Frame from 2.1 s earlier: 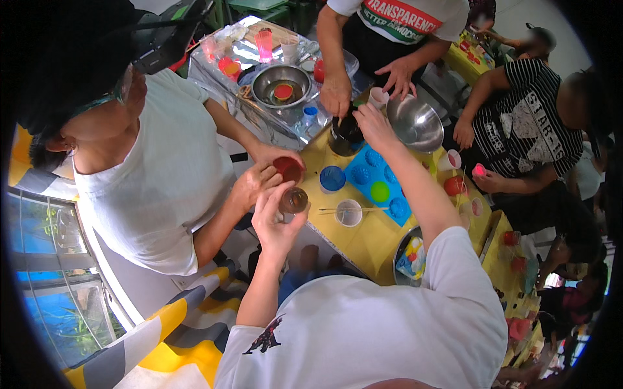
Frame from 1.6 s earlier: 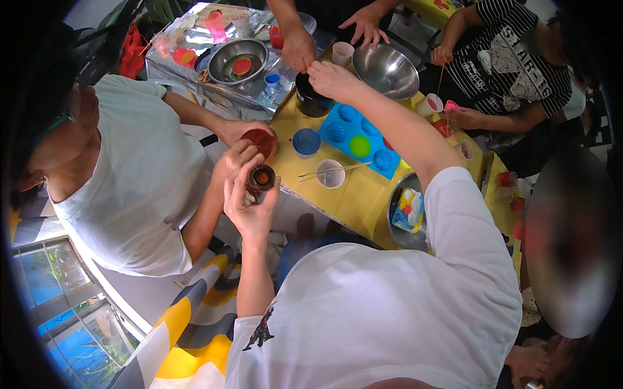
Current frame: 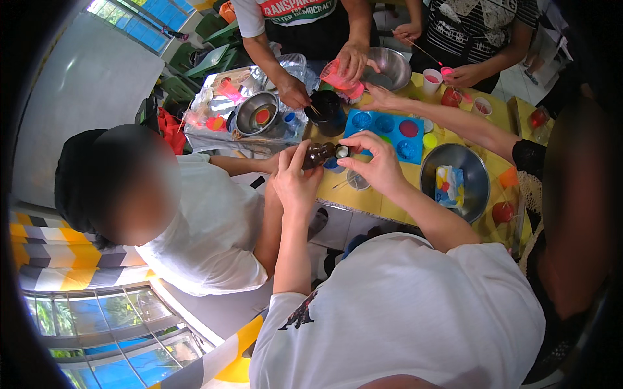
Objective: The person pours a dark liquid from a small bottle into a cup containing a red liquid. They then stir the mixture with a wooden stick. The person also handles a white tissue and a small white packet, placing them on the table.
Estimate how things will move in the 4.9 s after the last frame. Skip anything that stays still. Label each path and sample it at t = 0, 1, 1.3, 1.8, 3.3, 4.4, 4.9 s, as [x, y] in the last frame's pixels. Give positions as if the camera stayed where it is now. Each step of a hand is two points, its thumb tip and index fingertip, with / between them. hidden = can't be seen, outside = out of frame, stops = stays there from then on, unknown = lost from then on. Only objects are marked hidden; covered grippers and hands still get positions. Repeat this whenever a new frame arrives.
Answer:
small brown glass bottle: [318, 154] [318, 152] [320, 150] [322, 147] [328, 143] [324, 198] [325, 198]
small black bottle cap: [343, 151] [343, 151] [344, 150] [347, 147] [357, 137] [389, 136] [386, 136]
left hand: [317, 166]/[308, 142] [309, 163]/[306, 138] [309, 161]/[308, 134] [312, 158]/[310, 131] [333, 154]/[324, 130] [338, 199]/[320, 185] [339, 200]/[321, 185]
right hand: [340, 164]/[343, 143] [340, 162]/[344, 144] [342, 160]/[346, 142] [345, 158]/[347, 138] [356, 149]/[359, 129] [391, 144]/[386, 132] [389, 141]/[382, 134]

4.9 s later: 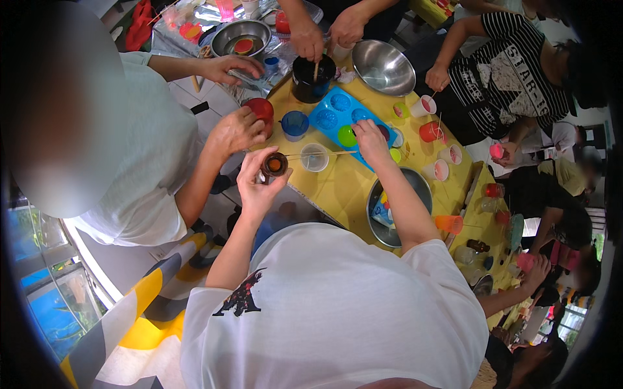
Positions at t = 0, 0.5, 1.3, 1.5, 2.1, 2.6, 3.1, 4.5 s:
small brown glass bottle: [274, 165] [275, 167] [297, 96] [303, 90] [307, 87] [308, 87] [309, 87] [295, 86]
small black bottle cap: [356, 130] [355, 128] [331, 94] [334, 96] [335, 98] [334, 97] [333, 97] [332, 78]
left hand: [287, 174]/[276, 150] [288, 175]/[277, 152] [299, 112]/[298, 83] [296, 105]/[298, 77] [289, 101]/[304, 71] [287, 98]/[305, 70] [287, 96]/[305, 69] [299, 97]/[293, 71]
right hand: [358, 136]/[354, 126] [356, 136]/[354, 123] [327, 104]/[336, 86] [327, 106]/[338, 86] [328, 108]/[340, 90] [326, 108]/[339, 89] [326, 107]/[338, 89] [326, 84]/[334, 72]

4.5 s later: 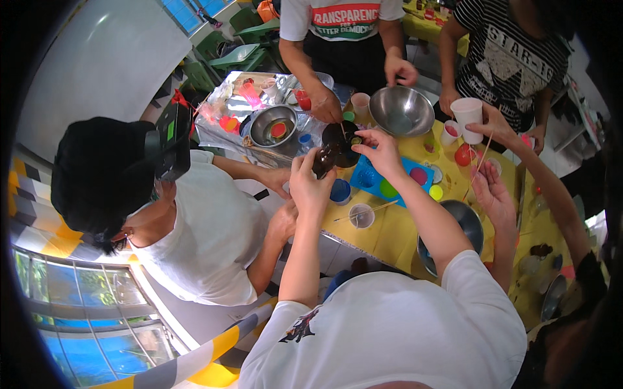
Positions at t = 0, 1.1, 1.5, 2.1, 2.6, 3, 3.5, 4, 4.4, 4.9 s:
small brown glass bottle: [325, 160] [312, 199] [336, 196] [402, 237] [424, 265] [438, 284] [459, 301] [465, 308] [466, 306] [461, 301]
small black bottle cap: [356, 142] [339, 133] [354, 174] [444, 243] [472, 288] hidden hidden hidden [493, 327] [490, 318]
left hand: [331, 169]/[319, 149] [334, 201]/[317, 186] [348, 202]/[336, 182] [391, 239]/[393, 216] [404, 262]/[413, 240] [417, 275]/[430, 257] [439, 293]/[451, 278] [446, 303]/[459, 290] stops
right hand: [353, 149]/[356, 135] [342, 136]/[345, 126] [361, 172]/[358, 154] [419, 228]/[417, 210] [429, 264]/[431, 250] [436, 284]/[437, 273] [457, 301]/[458, 294] [467, 312]/[463, 305] [465, 314]/[472, 301] [465, 313]/[469, 301]

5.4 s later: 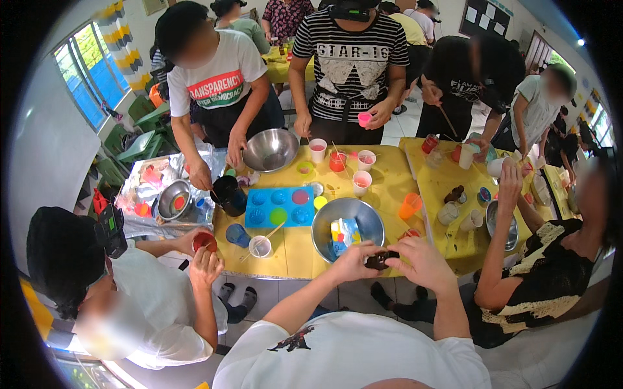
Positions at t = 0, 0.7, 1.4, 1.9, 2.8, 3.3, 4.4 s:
small brown glass bottle: [380, 261] [388, 244] [385, 226] [394, 169] [391, 183] stops
small black bottle cap: [393, 257] [401, 239] [397, 218] [403, 160] [398, 174] stops
crumpled white tissue: hidden hidden hidden [305, 223] [294, 263] [315, 235] [309, 244]
left hand: [379, 274]/[386, 251] [385, 258]/[392, 236] [386, 243]/[386, 213] [332, 227]/[308, 186] [296, 244]/[302, 230] [286, 224]/[305, 211] [309, 247]/[308, 249]
right hand: [388, 264]/[395, 249] [398, 247]/[398, 231] [392, 223]/[396, 210] [398, 162]/[405, 156] [393, 173]/[402, 166] [321, 244]/[321, 228] [318, 249]/[322, 248]

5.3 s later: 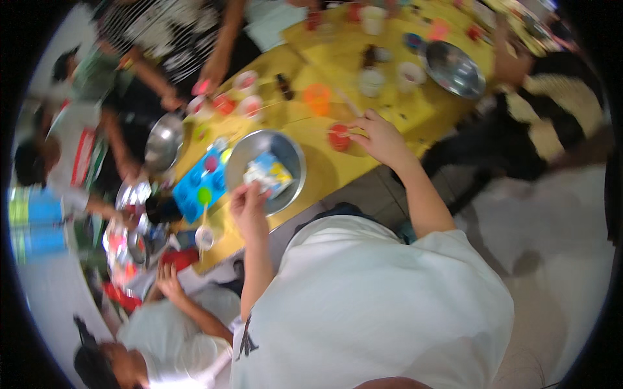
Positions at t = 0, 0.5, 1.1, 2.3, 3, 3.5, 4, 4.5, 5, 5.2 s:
crumpled white tissue: [255, 178] [260, 200] [221, 216] [199, 192] [193, 200] [205, 200] [193, 195] [192, 201] stops
left hand: [253, 185]/[251, 186] [254, 205]/[252, 203] [206, 224]/[218, 220] [198, 196]/[198, 193] [188, 202]/[198, 202] [202, 199]/[208, 197] [196, 202]/[199, 198] [190, 206]/[192, 204] [196, 204]/[199, 200] [194, 203]/[197, 198]
right hand: [352, 141]/[351, 129] [259, 193]/[254, 188] [223, 213]/[220, 209] [204, 193]/[198, 179] [195, 205]/[186, 194] [204, 203]/[195, 196] [202, 208]/[186, 198] [207, 213]/[187, 195] stops

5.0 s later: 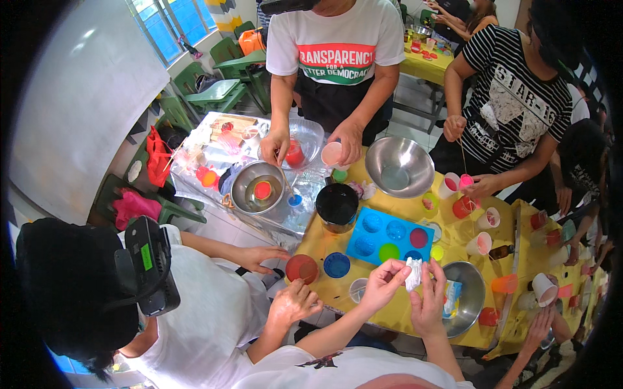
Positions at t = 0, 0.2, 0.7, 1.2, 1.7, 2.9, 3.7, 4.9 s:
crumpled white tissue: [413, 273] [414, 274] [421, 278] [436, 288] [458, 300] [454, 307] [451, 308] [451, 312]
left hand: [405, 273]/[408, 271] [407, 272]/[411, 270] [411, 281]/[413, 278] [427, 292]/[426, 290] [451, 303]/[450, 302] [448, 313]/[447, 309] stops
right hand: [411, 291]/[423, 266] [412, 293]/[421, 268] [414, 295]/[421, 274] [431, 301]/[437, 287] [456, 311]/[462, 303] [454, 319]/[463, 307] [453, 319]/[459, 311] [452, 319]/[457, 312]

